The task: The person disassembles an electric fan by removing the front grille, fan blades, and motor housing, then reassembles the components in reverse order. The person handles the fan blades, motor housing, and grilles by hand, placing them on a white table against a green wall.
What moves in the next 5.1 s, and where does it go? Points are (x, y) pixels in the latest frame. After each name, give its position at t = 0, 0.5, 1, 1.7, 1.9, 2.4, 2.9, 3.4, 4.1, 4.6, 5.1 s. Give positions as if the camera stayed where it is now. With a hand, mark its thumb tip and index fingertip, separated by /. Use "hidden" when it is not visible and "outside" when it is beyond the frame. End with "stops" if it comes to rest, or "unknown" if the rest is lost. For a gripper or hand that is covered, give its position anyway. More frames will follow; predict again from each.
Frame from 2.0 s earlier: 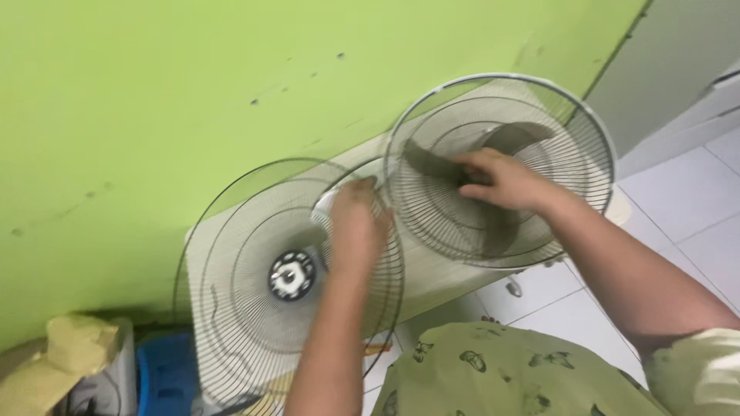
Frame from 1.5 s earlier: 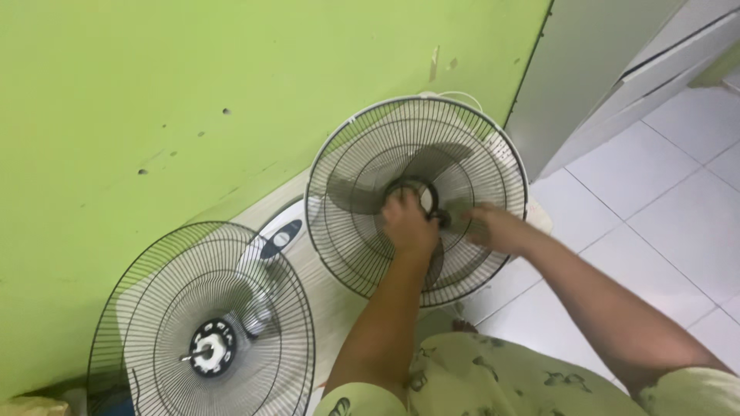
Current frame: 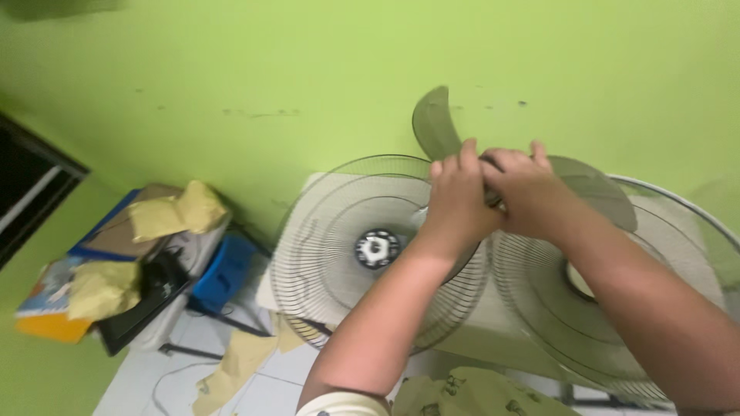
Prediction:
translucent gray three-blade fan propeller: (491, 179) (371, 191) (389, 136) (384, 223) (393, 221) (385, 222) (394, 216) (385, 190) (352, 226) (352, 229) (358, 236)
fan body with black rear grille: (377, 248) (377, 248) (377, 248) (374, 246) (377, 245) (371, 246) (374, 246) (370, 245) (361, 248) (357, 248) (376, 244)
left hand: (505, 214)/(472, 141) (358, 221)/(336, 195) (298, 214)/(280, 198) (357, 246)/(357, 233) (355, 254)/(352, 242) (357, 253)/(355, 243) (355, 252)/(356, 242) (359, 258)/(358, 249) (300, 256)/(298, 248) (265, 256)/(264, 249) (324, 248)/(322, 239)
right hand: (499, 220)/(473, 166) (389, 218)/(370, 172) (391, 155)/(398, 123) (423, 210)/(384, 220) (432, 210)/(390, 217) (425, 209)/(386, 216) (430, 205)/(395, 210) (408, 183)/(394, 176) (369, 246)/(372, 208) (369, 252)/(369, 220) (372, 259)/(372, 223)

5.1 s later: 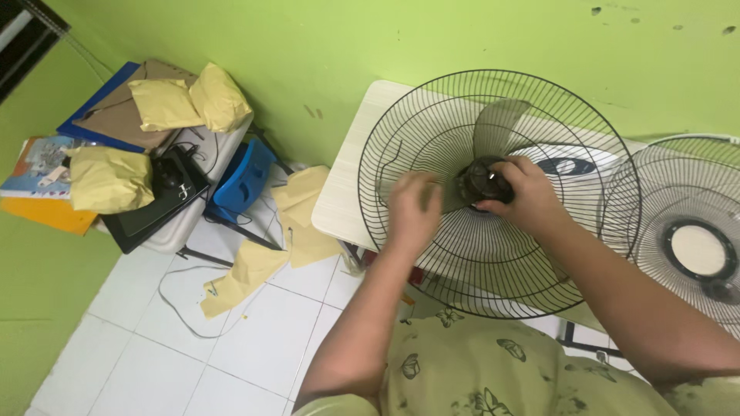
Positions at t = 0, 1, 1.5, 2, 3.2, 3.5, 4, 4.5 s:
translucent gray three-blade fan propeller: (483, 183) (492, 190) (522, 189) (522, 189) (504, 177) stops
small black blade locking cap: (717, 288) (717, 288) (717, 288) (689, 288) (501, 170) (496, 175) (497, 169) (494, 177)
fan body with black rear grille: (491, 194) (492, 199) (511, 194) stops
left hand: (437, 189)/(436, 177) (482, 184)/(480, 175) (710, 261)/(712, 248) (687, 285)/(680, 271) (501, 194)/(483, 152) (510, 194)/(488, 138) (511, 201)/(482, 138) (511, 199)/(480, 137)
right hand: (481, 210)/(493, 169) (615, 182)/(632, 148) (708, 289)/(719, 273) (701, 301)/(701, 284) (519, 167)/(501, 155) (513, 174)/(495, 166) (496, 178)/(510, 159) (505, 176)/(489, 165)

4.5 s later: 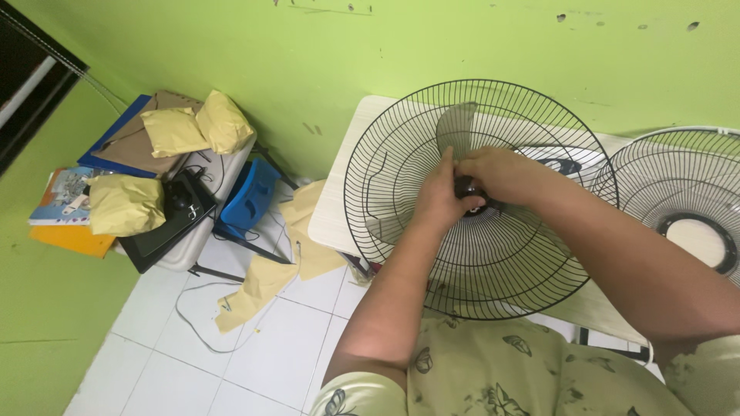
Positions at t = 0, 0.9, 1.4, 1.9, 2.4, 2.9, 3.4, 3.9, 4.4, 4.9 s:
left hand: (482, 206)/(447, 149) (480, 206)/(442, 148) (480, 208)/(440, 149) (481, 207)/(440, 148) (480, 208)/(442, 151) (480, 206)/(442, 150) (481, 207)/(444, 152) (482, 205)/(448, 151) (485, 208)/(451, 155) (484, 210)/(458, 159)
right hand: (473, 185)/(457, 175) (463, 188)/(465, 162) (469, 194)/(455, 158) (468, 187)/(468, 158) (468, 193)/(478, 164) (476, 195)/(471, 169) (472, 192)/(475, 171) stops

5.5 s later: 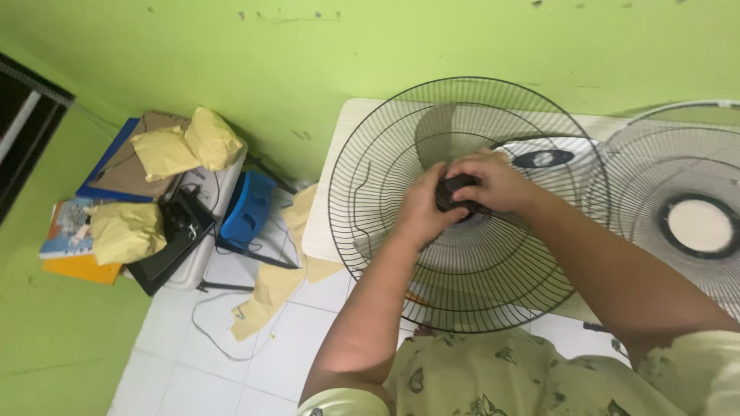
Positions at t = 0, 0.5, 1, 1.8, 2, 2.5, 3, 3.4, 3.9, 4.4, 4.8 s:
white-rimmed front fan grille: (691, 222) (691, 222) (708, 230) outside outside (676, 140) (475, 180) (470, 176) (463, 185) (475, 178) (461, 185)
left hand: (465, 214)/(441, 163) (519, 191)/(492, 147) (631, 330)/(664, 301) outside outside (439, 136)/(449, 162) (329, 190)/(343, 201) (326, 195)/(338, 199) (323, 200)/(326, 207) (357, 188)/(329, 192) (340, 194)/(335, 197)
right hand: (455, 199)/(449, 176) (607, 198)/(617, 157) outside outside outside outside (631, 156)/(605, 180) (617, 141)/(595, 166) (618, 147)/(598, 166) (634, 159)/(596, 176) (616, 164)/(583, 180)

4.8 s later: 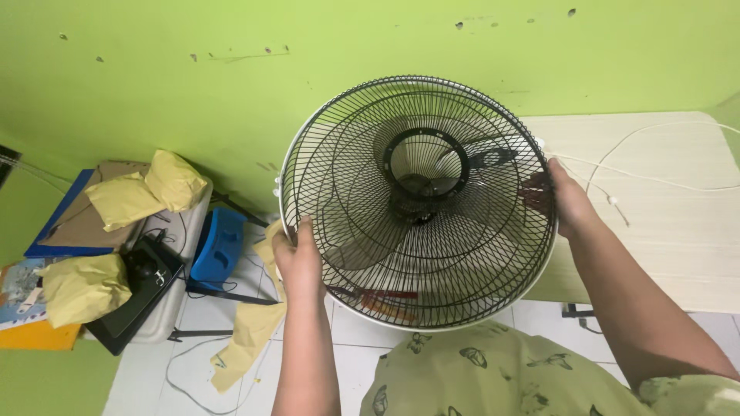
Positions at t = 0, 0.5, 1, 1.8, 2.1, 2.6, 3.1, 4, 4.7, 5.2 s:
white-rimmed front fan grille: (420, 196) (417, 193) (419, 193) (429, 186) (429, 187) (437, 195) (451, 198) (425, 202) (422, 198) (411, 199)
fan body with black rear grille: (421, 210) (421, 210) (421, 210) (421, 210) (421, 210) (411, 207) (430, 208) (402, 214) (396, 222) (389, 225)
left hand: (304, 218)/(300, 222) (302, 217)/(298, 219) (304, 218)/(299, 220) (299, 223)/(297, 222) (284, 202)/(294, 205) (299, 180)/(309, 192) (303, 194)/(307, 203) (316, 244)/(317, 245) (309, 241)/(312, 247) (305, 242)/(314, 251)
right hand: (555, 160)/(530, 179) (553, 157)/(529, 173) (574, 153)/(524, 158) (556, 149)/(526, 154) (556, 150)/(530, 155) (563, 155)/(540, 158) (571, 150)/(553, 156) (456, 147)/(450, 127) (301, 241)/(304, 213) (294, 239)/(297, 225)

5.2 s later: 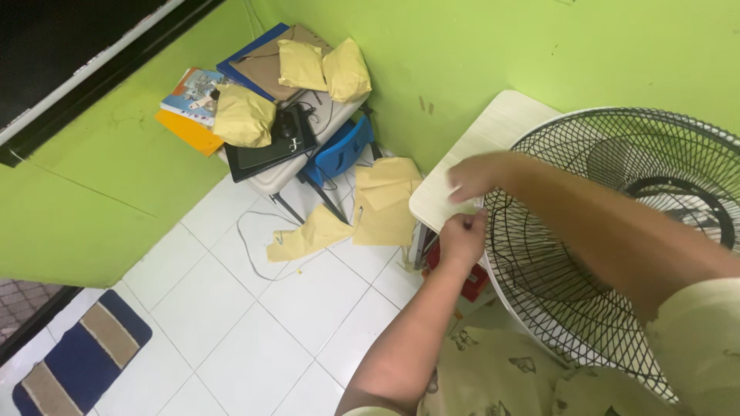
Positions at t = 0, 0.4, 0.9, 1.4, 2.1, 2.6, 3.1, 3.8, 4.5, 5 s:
white-rimmed front fan grille: (636, 243) (634, 249) (624, 253) (623, 253) (631, 284) (629, 299) (625, 297) (635, 284) (624, 276) (643, 269)
fan body with black rear grille: (607, 252) (605, 252) (600, 256) (588, 269) (592, 286) (584, 308) (581, 307) (587, 282) (588, 270) (595, 268)
left hand: (484, 211)/(477, 224) (482, 212)/(479, 225) (479, 214)/(477, 227) (469, 224)/(475, 242) (599, 146)/(576, 135) (652, 141)/(593, 155) (631, 134)/(589, 162) (503, 193)/(486, 204) (512, 194)/(495, 201) (494, 249)/(483, 251)
right hand: (455, 201)/(461, 190) (488, 195)/(481, 194) (483, 202)/(484, 197) (471, 203)/(483, 188) (648, 154)/(654, 140) (686, 157)/(686, 153) (677, 160)/(672, 169) outside outside outside

